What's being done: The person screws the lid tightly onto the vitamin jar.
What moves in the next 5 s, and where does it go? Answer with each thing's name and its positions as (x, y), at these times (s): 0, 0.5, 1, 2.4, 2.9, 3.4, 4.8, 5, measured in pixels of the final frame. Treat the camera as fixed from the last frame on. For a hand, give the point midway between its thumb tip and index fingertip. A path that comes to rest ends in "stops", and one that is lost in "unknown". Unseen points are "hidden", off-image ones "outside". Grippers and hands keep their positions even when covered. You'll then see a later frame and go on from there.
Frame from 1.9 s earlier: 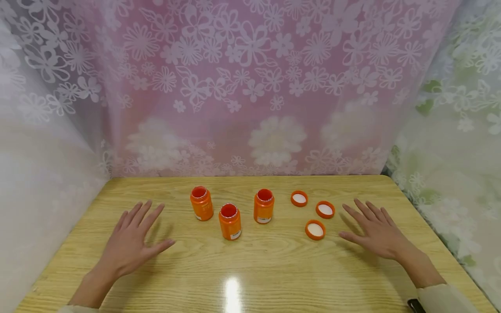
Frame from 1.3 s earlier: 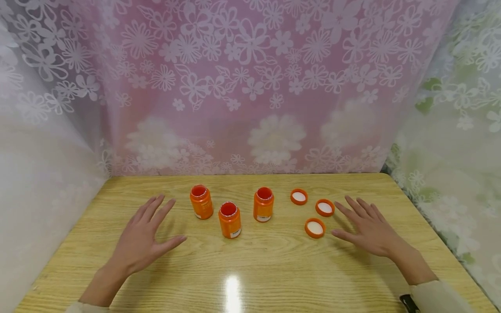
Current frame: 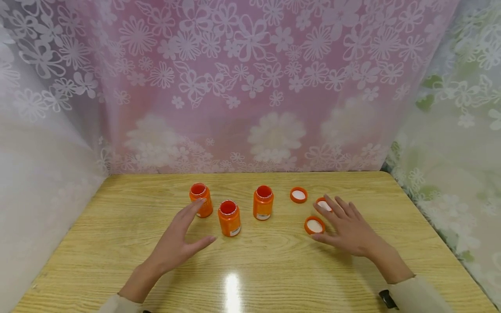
left hand: (215, 218) (226, 218) (233, 212) (240, 214) stops
right hand: (319, 220) (315, 221) (311, 221) (310, 222) (309, 224) (308, 227) (309, 225) (311, 223)

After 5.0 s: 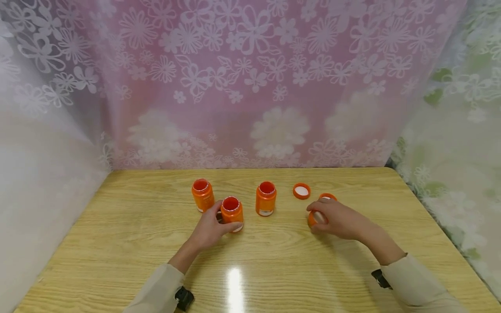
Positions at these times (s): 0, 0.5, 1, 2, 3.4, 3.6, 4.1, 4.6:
orange jar lid with white liner: (316, 219) (310, 210) (291, 208) (257, 204) (245, 196) (244, 195) (240, 191) (235, 193)
right hand: (315, 219) (306, 212) (288, 210) (253, 205) (242, 194) (241, 193) (239, 190) (238, 195)

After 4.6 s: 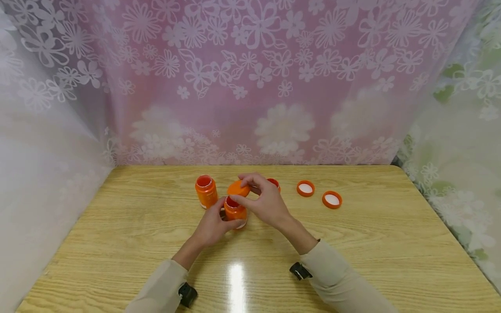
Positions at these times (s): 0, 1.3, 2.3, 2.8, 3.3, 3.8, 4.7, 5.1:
orange jar lid with white liner: (239, 190) (234, 199) (234, 200) (235, 200) (233, 202) stops
right hand: (242, 192) (239, 206) (240, 206) (231, 201) (234, 207) stops

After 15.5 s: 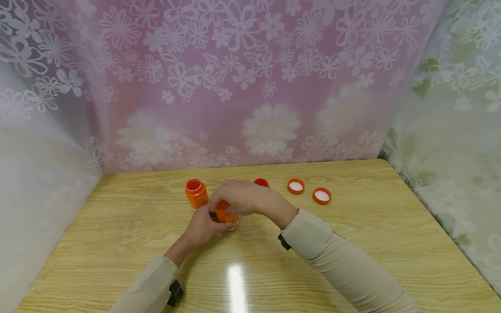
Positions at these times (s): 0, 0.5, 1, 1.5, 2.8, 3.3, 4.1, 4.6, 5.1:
right hand: (225, 212) (222, 211) (223, 211) (221, 210) (221, 208) (217, 198) (222, 211) stops

